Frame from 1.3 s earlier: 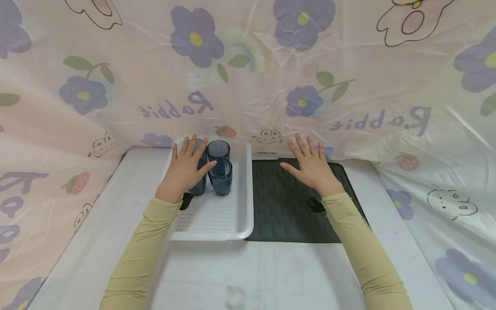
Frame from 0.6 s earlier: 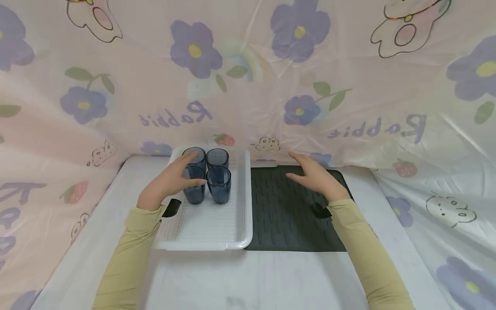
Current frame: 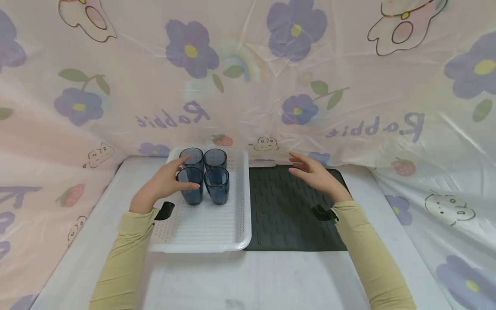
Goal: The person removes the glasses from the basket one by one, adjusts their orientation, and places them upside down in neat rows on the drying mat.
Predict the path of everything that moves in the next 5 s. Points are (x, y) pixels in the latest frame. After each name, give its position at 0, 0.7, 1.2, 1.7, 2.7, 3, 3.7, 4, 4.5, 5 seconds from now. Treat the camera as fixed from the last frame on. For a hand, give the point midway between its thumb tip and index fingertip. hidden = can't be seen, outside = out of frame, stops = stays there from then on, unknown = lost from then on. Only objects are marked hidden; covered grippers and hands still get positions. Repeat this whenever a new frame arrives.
blue translucent glass: (191, 187) (190, 186) (190, 185) (191, 185) (190, 191) (187, 190) (185, 168) (195, 162) (213, 157) (229, 156)
left hand: (195, 170) (191, 175) (188, 176) (190, 177) (190, 184) (187, 185) (179, 163) (188, 157) (206, 152) (221, 152)
right hand: (292, 160) (294, 167) (292, 169) (289, 168) (284, 170) (280, 171) (273, 169) (271, 170) (268, 170) (267, 168)

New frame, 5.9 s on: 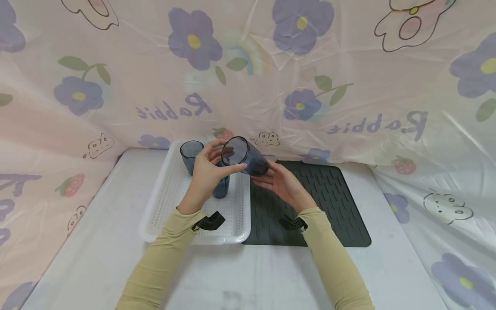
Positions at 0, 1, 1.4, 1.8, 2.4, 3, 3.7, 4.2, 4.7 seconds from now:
blue translucent glass: (245, 156) (251, 156) (252, 156) (256, 158) (271, 160) (281, 165) (298, 170) (317, 171) (331, 175)
left hand: (237, 152) (237, 154) (234, 155) (228, 154) (213, 155) (206, 153) (206, 160) (211, 166) (211, 169)
right hand: (265, 161) (270, 158) (271, 156) (275, 154) (291, 154) (300, 159) (319, 164) (339, 166) (352, 169)

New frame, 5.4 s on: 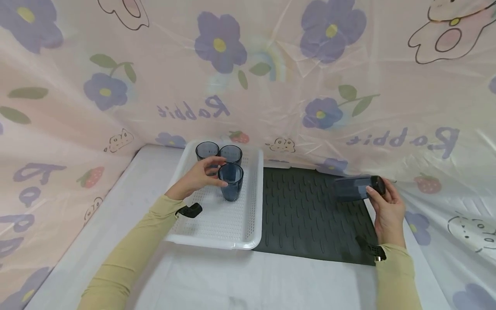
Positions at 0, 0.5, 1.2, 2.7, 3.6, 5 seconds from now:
blue translucent glass: (359, 188) (364, 190) (366, 197) (361, 200) stops

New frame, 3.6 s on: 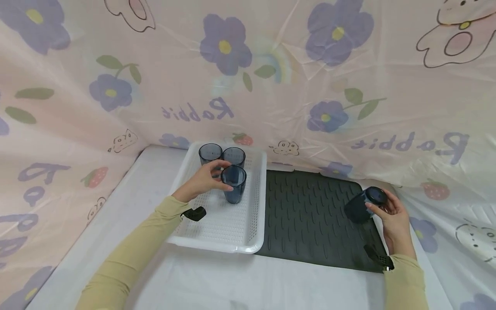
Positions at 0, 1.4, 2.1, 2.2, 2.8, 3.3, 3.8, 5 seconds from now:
blue translucent glass: (234, 184) (232, 187) (227, 186) (227, 185) (223, 175) (228, 171) (238, 167) (257, 163)
left hand: (232, 177) (232, 179) (226, 175) (225, 173) (217, 163) (218, 156) (223, 154) (242, 151)

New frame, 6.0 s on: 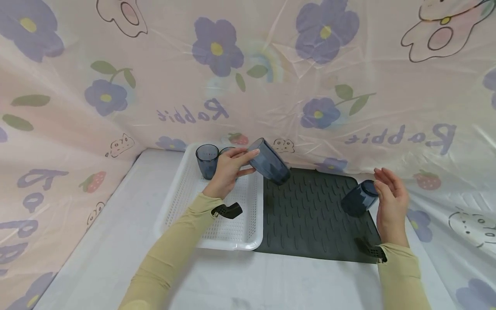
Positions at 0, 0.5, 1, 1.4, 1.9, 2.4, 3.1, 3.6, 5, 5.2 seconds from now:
blue translucent glass: (270, 162) (288, 158) (295, 163) (299, 166) (310, 168) (335, 173) (346, 182) (344, 188) (344, 194) (344, 194)
left hand: (253, 150) (271, 146) (279, 149) (282, 154) (273, 157) (232, 146) (200, 139) (195, 139) (202, 140) (202, 141)
right hand: (384, 174) (346, 169) (314, 166) (313, 169) (329, 171) (354, 175) (368, 182) (365, 184) (362, 187) (361, 188)

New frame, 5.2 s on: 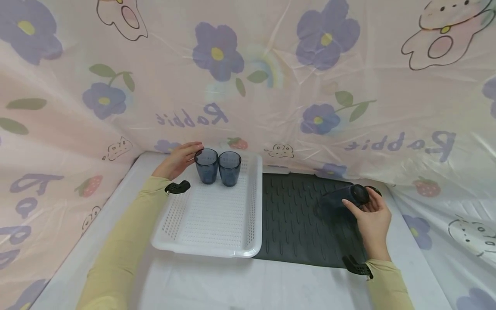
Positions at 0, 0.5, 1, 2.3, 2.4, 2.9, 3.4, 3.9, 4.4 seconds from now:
left hand: (201, 145) (199, 145) (199, 144) (202, 145) (203, 146) (206, 153) (207, 155) (208, 158) (208, 160)
right hand: (360, 194) (356, 195) (352, 194) (347, 196) stops

